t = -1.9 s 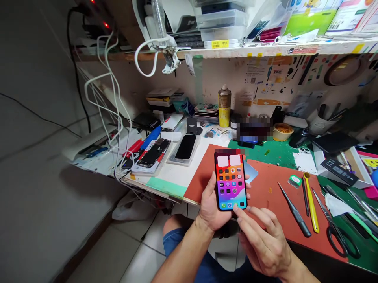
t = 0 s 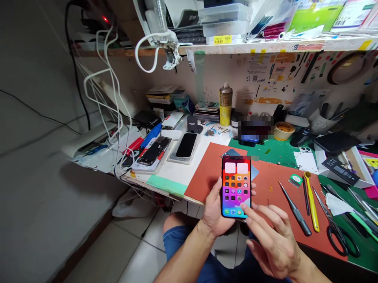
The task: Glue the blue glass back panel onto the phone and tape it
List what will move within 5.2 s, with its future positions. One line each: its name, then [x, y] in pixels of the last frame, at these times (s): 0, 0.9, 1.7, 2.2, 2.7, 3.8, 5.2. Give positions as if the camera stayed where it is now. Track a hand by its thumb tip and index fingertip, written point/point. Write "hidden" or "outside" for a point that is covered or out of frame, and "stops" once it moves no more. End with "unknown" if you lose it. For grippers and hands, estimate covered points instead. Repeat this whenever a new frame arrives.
phone with exposed back and copper coil: [236, 187] [218, 193] [235, 191] [233, 193] [230, 189] [212, 181] [222, 184]
blue glass back panel: [253, 169] [253, 169] [253, 169] [253, 169] [253, 169] [234, 158] [233, 152]
grey precision screwdriver: [297, 211] [297, 211] [297, 211] [297, 211] [297, 211] [297, 211] [322, 189]
left hand: [222, 176]/[246, 177] [205, 188]/[226, 177] [232, 187]/[229, 174] [236, 199]/[221, 177] [222, 184]/[219, 174] [207, 171]/[204, 168] [221, 180]/[217, 172]
right hand: [254, 232]/[244, 222] [264, 242]/[254, 225] [251, 209]/[238, 202] [240, 208]/[235, 209] [235, 201]/[230, 203] [238, 170]/[243, 164] [317, 199]/[321, 204]

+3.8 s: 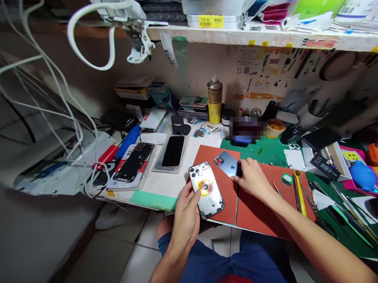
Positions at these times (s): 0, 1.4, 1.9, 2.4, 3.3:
phone with exposed back and copper coil: [207, 189] [217, 190] [221, 193] [226, 196] [221, 192]
blue glass back panel: [228, 164] [227, 156] stops
grey precision screwdriver: [278, 190] [310, 188] [305, 186] [312, 194] [312, 194]
left hand: [202, 186]/[197, 178] [216, 190]/[211, 181] unknown
right hand: [232, 174]/[237, 166] [306, 198]/[309, 201] [312, 192]/[312, 199] [257, 217]/[256, 207] [265, 261]/[261, 262]

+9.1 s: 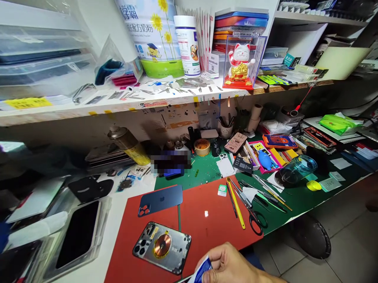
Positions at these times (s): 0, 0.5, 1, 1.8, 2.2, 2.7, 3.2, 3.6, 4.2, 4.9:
phone with exposed back and copper coil: [162, 248] [162, 248] [162, 248] [162, 248] [160, 258] [161, 259] [164, 257] stops
blue and white glue tube: [201, 271] [201, 273] outside [179, 236] [175, 249] [157, 224] [143, 234] [145, 233] stops
right hand: outside/[195, 282] outside/[193, 282] outside [177, 233]/[178, 231] [172, 243]/[175, 243] [153, 225]/[158, 217] [138, 237]/[145, 231] [143, 237]/[145, 230] stops

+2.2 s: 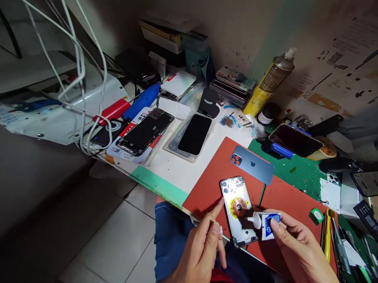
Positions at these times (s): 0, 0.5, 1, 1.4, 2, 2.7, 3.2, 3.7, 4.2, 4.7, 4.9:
blue and white glue tube: [266, 225] [253, 184] [240, 181] [240, 181] [240, 180] [240, 181] [240, 180] [242, 180] stops
left hand: [215, 223]/[223, 205] [233, 236]/[219, 240] [234, 232]/[221, 237] [234, 231]/[222, 235] [234, 230]/[220, 236] [234, 230]/[221, 235] [233, 229]/[221, 234] [234, 230]/[221, 236] [235, 231]/[221, 235] [234, 231]/[221, 236] [233, 228]/[221, 235]
right hand: [271, 220]/[258, 214] [254, 183]/[251, 177] [239, 180]/[238, 177] [239, 182]/[238, 176] [238, 181]/[236, 176] [239, 181]/[237, 175] [239, 181]/[236, 176] [241, 182]/[239, 176] [242, 182]/[241, 176] stops

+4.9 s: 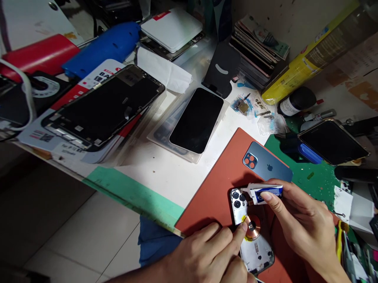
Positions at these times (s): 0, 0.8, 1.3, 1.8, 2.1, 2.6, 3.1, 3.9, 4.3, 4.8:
blue and white glue tube: [265, 193] [268, 192] [269, 192] [271, 191] [272, 192] [274, 191] [276, 191] [280, 191] [282, 191] [283, 191]
left hand: [249, 262]/[229, 268] [250, 265]/[226, 267] [250, 265]/[225, 272] [240, 258]/[225, 271] [236, 255]/[225, 270] [237, 255]/[226, 272] [239, 255]/[224, 274] [232, 253]/[225, 272] [236, 251]/[228, 272] [235, 251]/[227, 272]
right hand: [265, 195]/[261, 187] [268, 194]/[265, 186] [269, 194]/[266, 186] [271, 192]/[268, 185] [272, 192]/[269, 186] [274, 193]/[271, 185] [276, 193]/[274, 185] [279, 192]/[278, 186] [281, 192]/[279, 186] [282, 192]/[281, 186]

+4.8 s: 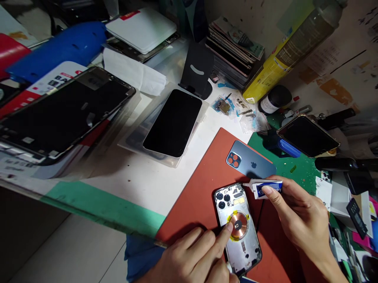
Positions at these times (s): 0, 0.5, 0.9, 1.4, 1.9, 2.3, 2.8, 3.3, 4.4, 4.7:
blue and white glue tube: [266, 188] [267, 191] [268, 193] [270, 197] [271, 200] [272, 204] [273, 208] [275, 212] [277, 221] [278, 226]
left hand: [221, 254]/[213, 279] [213, 257]/[214, 278] [212, 255]/[213, 278] [213, 257]/[212, 280] [213, 258]/[213, 281] [222, 262]/[213, 280] [221, 261]/[215, 279] [221, 260]/[218, 281] [230, 270]/[220, 282] [230, 270]/[220, 281]
right hand: [265, 188]/[264, 183] [267, 192]/[266, 186] [268, 195]/[266, 187] [268, 198]/[267, 191] [270, 201]/[268, 194] [271, 205]/[268, 198] [271, 210]/[269, 203] [274, 213]/[272, 206] [277, 224]/[275, 216] [277, 226]/[276, 219]

